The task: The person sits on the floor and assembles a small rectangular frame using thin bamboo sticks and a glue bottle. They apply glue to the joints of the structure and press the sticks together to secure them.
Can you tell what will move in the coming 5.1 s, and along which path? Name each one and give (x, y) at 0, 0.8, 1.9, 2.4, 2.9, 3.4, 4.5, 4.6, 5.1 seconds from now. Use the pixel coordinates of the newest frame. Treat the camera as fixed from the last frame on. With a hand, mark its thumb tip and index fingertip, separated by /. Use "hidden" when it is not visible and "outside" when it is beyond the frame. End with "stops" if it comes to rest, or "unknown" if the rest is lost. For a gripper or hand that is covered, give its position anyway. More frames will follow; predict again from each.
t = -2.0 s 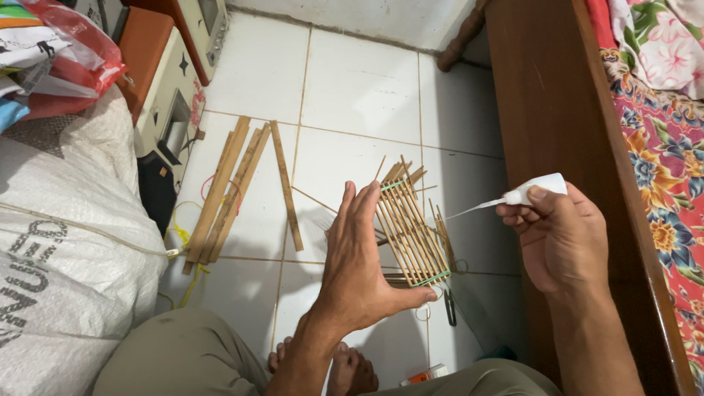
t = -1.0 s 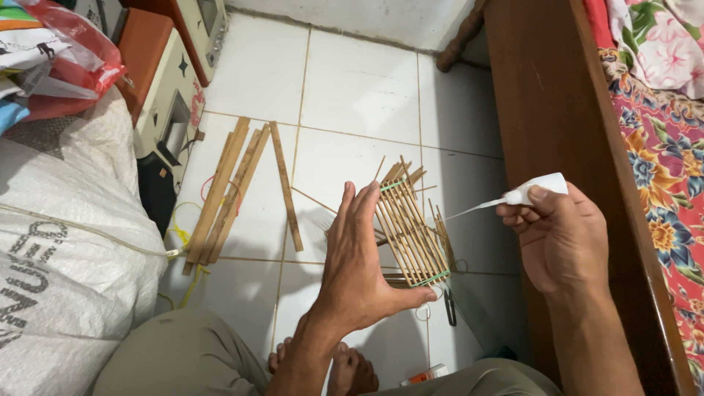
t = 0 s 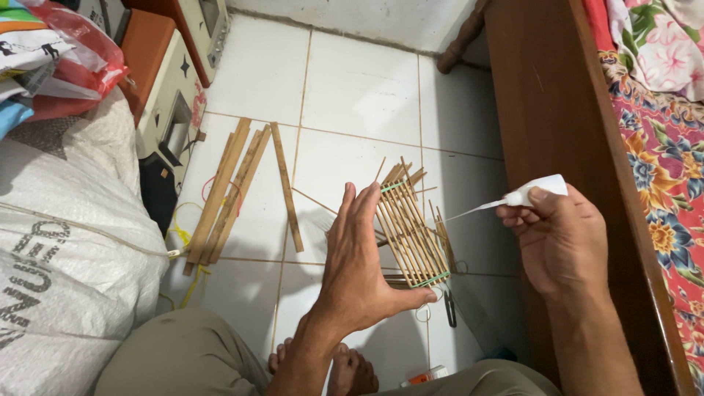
white glue bottle: (536, 190) (530, 191) (529, 191) (528, 191) (522, 193) (520, 194) stops
right hand: (538, 193)/(530, 196) (530, 191)/(526, 197) (528, 191)/(524, 197) (528, 193)/(526, 199) (521, 192)/(518, 200) stops

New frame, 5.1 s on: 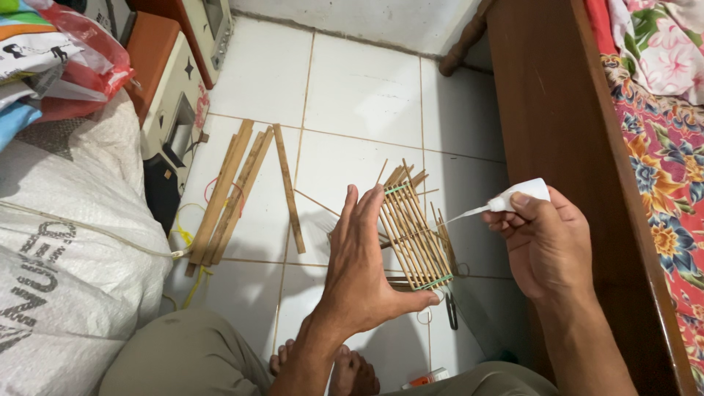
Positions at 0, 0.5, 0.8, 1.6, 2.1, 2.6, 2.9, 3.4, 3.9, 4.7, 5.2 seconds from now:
bamboo stick frame: (414, 238) (413, 237) (414, 236) (409, 238) (398, 238) (398, 238) (398, 238) (398, 238) (398, 238) (408, 228) (407, 234)
white glue bottle: (519, 196) (536, 193) (520, 196) (484, 190) (447, 218) hidden hidden hidden hidden hidden hidden
left hand: (434, 302)/(373, 192) (435, 303)/(373, 190) (433, 299)/(377, 189) (430, 273)/(356, 198) (374, 260)/(335, 222) (359, 296)/(358, 277) (380, 304)/(360, 273) (390, 309)/(373, 282) (364, 310)/(350, 284) (351, 277)/(348, 247) (357, 263)/(351, 258)
right hand: (519, 195)/(516, 202) (541, 195)/(530, 195) (525, 195)/(523, 186) (494, 187)/(477, 178) (452, 216)/(451, 209) (405, 260)/(407, 254) (405, 267)/(405, 260) (393, 293)/(410, 288) (374, 291)/(394, 273) (361, 284)/(393, 265) (356, 284)/(380, 268)

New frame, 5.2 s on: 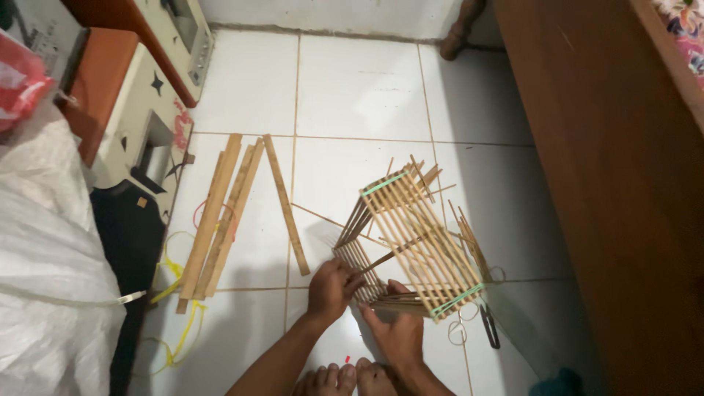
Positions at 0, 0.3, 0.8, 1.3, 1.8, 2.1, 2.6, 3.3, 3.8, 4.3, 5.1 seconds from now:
bamboo stick frame: (407, 246) (409, 251) (411, 246) (359, 180) (342, 233) (339, 252) (335, 253) (332, 221) (318, 261) hidden hidden
left hand: (363, 280)/(356, 275) (366, 278)/(357, 267) (370, 273)/(364, 270) (369, 271)/(364, 264) (366, 313)/(366, 313) (362, 324)/(365, 318) (358, 331)/(362, 328) (384, 228)/(398, 240) (366, 221)/(402, 218) (353, 228)/(380, 250) (355, 319)/(330, 267)
right hand: (363, 307)/(391, 283) (363, 308)/(391, 284) (365, 308)/(391, 284) (366, 284)/(393, 258) (367, 279)/(364, 282) (362, 289)/(355, 296) (374, 286)/(358, 301) (409, 291)/(431, 248) (405, 300)/(498, 202) (391, 311)/(475, 229) (370, 341)/(461, 268)

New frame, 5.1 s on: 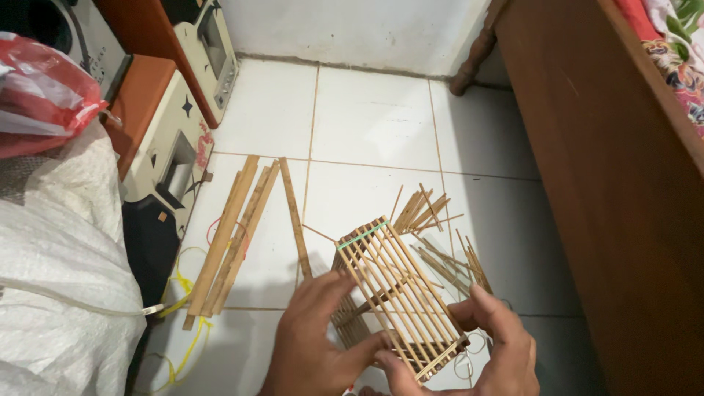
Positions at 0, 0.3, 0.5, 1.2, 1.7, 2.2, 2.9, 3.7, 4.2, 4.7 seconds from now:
bamboo stick frame: (396, 299) (383, 320) (383, 326) (358, 352) (364, 361) (371, 363) (370, 361) (388, 358) (388, 363) (388, 367)
left hand: (377, 335)/(356, 284) (391, 323)/(400, 307) (390, 331)/(400, 313) (352, 350)/(371, 348) (355, 364)/(367, 362) (360, 363)/(372, 368) (360, 364)/(361, 366) (375, 350)/(387, 355) (381, 358)/(384, 362) (376, 360)/(391, 363)
right hand: (392, 356)/(481, 291) (429, 378)/(468, 304) (486, 321)/(491, 281) (412, 381)/(442, 277) outside/(408, 303) outside/(412, 302) outside/(410, 302) outside/(414, 305) outside/(405, 319) outside/(405, 324)

